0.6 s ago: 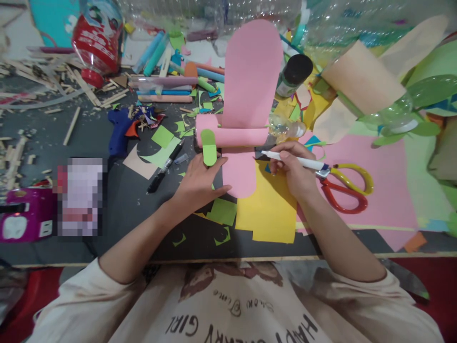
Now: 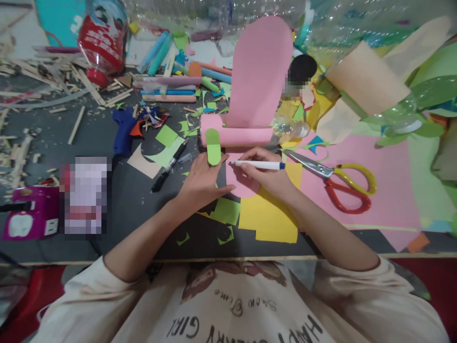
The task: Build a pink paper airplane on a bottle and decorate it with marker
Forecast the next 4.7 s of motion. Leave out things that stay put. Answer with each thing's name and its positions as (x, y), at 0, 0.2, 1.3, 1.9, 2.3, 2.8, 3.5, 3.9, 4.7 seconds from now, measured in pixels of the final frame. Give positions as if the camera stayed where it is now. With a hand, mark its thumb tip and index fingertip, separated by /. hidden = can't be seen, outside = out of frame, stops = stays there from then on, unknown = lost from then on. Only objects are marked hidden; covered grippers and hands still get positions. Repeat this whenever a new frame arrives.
white marker with blue end: (258, 165) (254, 165) (255, 166) (265, 165) (274, 165) (284, 165) (303, 166) (286, 171) (282, 176)
right hand: (236, 165)/(240, 164) (236, 166)/(238, 165) (239, 168)/(238, 169) (247, 165)/(249, 169) (256, 164)/(256, 168) (264, 163)/(264, 167) (279, 160)/(283, 162) (265, 167)/(267, 169) (262, 172)/(263, 175)

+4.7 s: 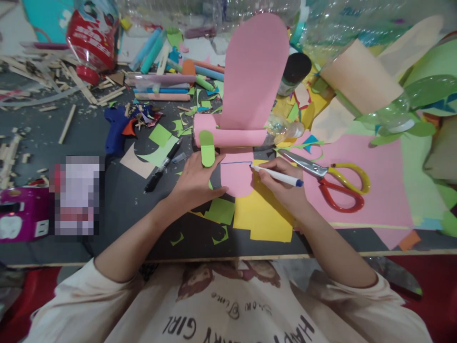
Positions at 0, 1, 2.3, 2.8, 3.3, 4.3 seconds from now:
white marker with blue end: (277, 175) (254, 197) (264, 160) (263, 160) (262, 161) (258, 177)
right hand: (257, 172)/(258, 175) (238, 194)/(235, 198) (251, 154)/(245, 155) (250, 156)/(244, 155) (248, 157)/(242, 158) (242, 175)/(235, 179)

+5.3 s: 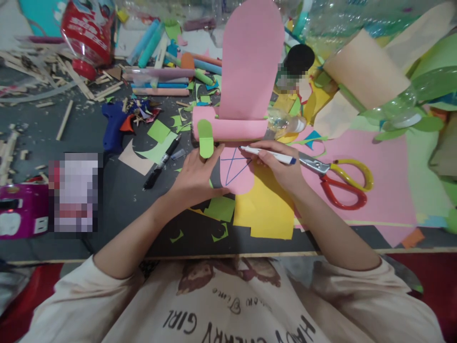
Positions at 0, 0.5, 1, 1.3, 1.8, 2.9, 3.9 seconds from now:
white marker with blue end: (268, 154) (264, 155) (270, 161) (274, 164) (276, 168) (247, 167) (270, 174)
right hand: (254, 150)/(248, 150) (250, 153)/(245, 151) (259, 159)/(251, 164) (264, 163)/(257, 171) (263, 167)/(259, 177) (235, 168)/(230, 166) (256, 173)/(257, 181)

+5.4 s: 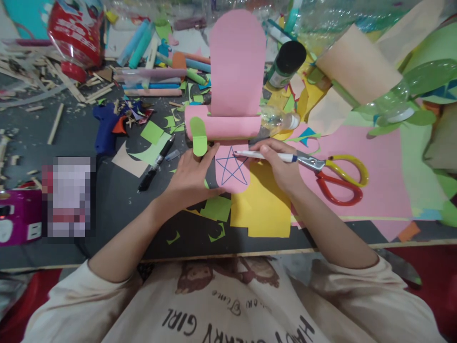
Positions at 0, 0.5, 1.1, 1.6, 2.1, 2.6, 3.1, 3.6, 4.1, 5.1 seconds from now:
white marker with blue end: (266, 155) (261, 153) (259, 154) (259, 156) (258, 161) (260, 157) stops
right hand: (256, 145)/(252, 156) (248, 150)/(245, 151) (246, 152)/(243, 153) (247, 153)/(243, 155) (244, 158)/(240, 162) (247, 153)/(243, 155) (247, 154)/(243, 156) (247, 154)/(243, 157) stops

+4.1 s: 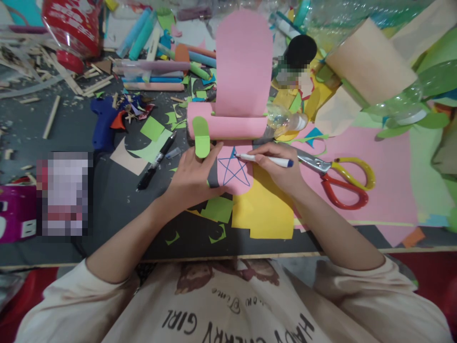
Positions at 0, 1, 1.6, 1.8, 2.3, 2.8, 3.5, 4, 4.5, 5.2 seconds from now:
white marker with blue end: (265, 159) (265, 158) (266, 159) (268, 160) (274, 160) (261, 167) (259, 173) (261, 168) (260, 173) (259, 173)
right hand: (251, 155)/(246, 159) (253, 155)/(249, 160) (255, 155)/(249, 161) (256, 156)/(250, 163) (261, 156)/(254, 160) (248, 163)/(243, 168) (247, 169)/(243, 176) (248, 164)/(242, 167) (248, 170)/(243, 176) (246, 170)/(241, 175)

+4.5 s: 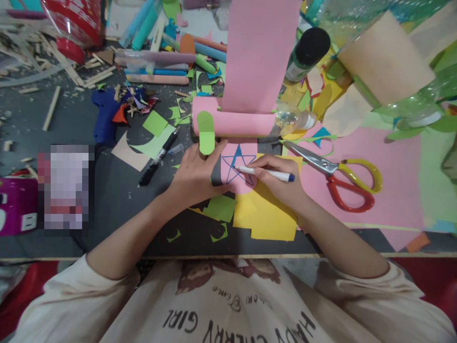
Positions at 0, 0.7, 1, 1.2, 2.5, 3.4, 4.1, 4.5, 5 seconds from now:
white marker with blue end: (265, 172) (264, 172) (270, 166) (270, 165) (268, 168) (273, 165) (263, 177) (261, 181) (260, 185)
right hand: (252, 169)/(247, 175) (251, 169)/(245, 174) (255, 161)/(250, 166) (255, 160)/(248, 163) (254, 164)/(248, 169) (260, 161)/(254, 165) (244, 175)/(246, 177) (243, 179)/(244, 182) (240, 183)/(242, 188)

